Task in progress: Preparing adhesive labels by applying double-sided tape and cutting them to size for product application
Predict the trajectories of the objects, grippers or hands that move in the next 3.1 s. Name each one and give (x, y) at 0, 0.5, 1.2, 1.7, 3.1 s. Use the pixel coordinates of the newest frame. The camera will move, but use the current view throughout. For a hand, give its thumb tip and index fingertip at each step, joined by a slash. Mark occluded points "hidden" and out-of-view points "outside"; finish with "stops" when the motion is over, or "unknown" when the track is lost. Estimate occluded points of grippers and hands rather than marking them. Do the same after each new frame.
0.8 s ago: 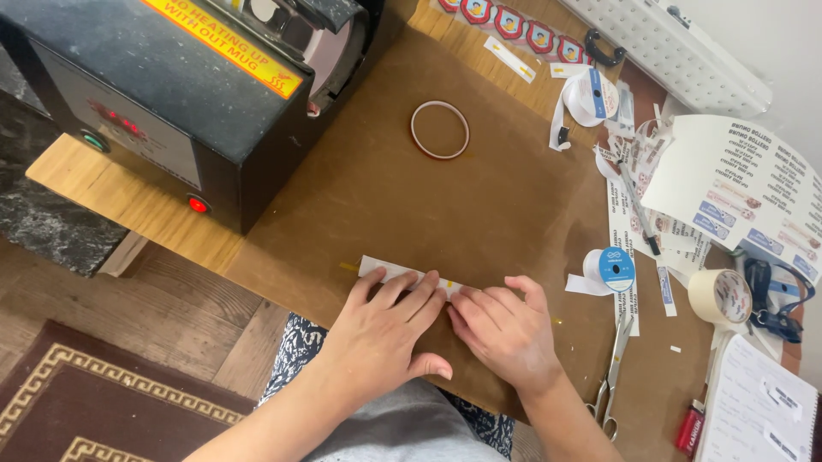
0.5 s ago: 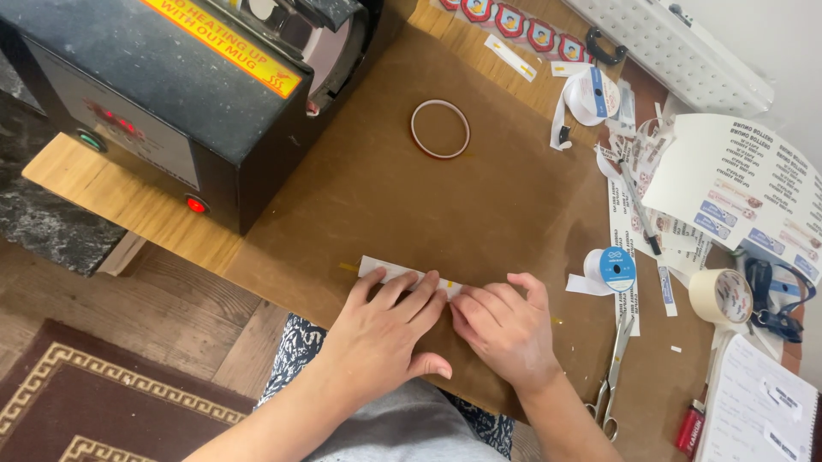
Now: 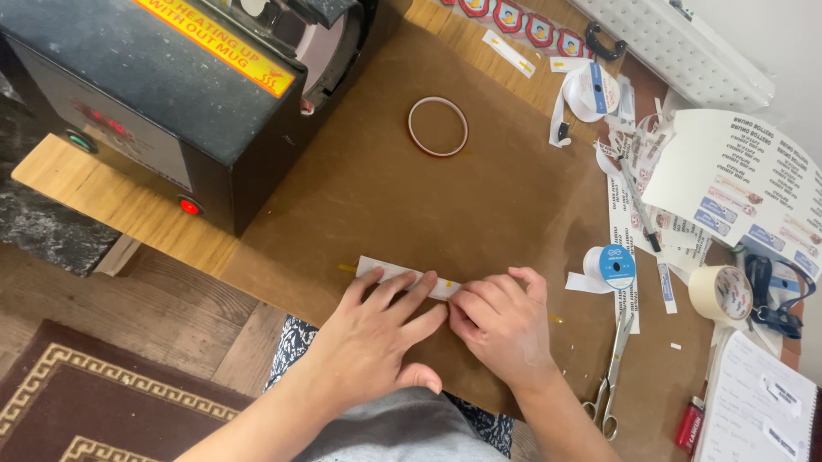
left hand: (446, 395)/(439, 307) (445, 391)/(445, 304) (451, 391)/(448, 298) (465, 382)/(446, 299) (435, 398)/(421, 300)
right hand: (460, 290)/(460, 306) (460, 291)/(461, 304) (460, 310)/(458, 305) (460, 310)/(458, 304) (461, 321)/(470, 284)

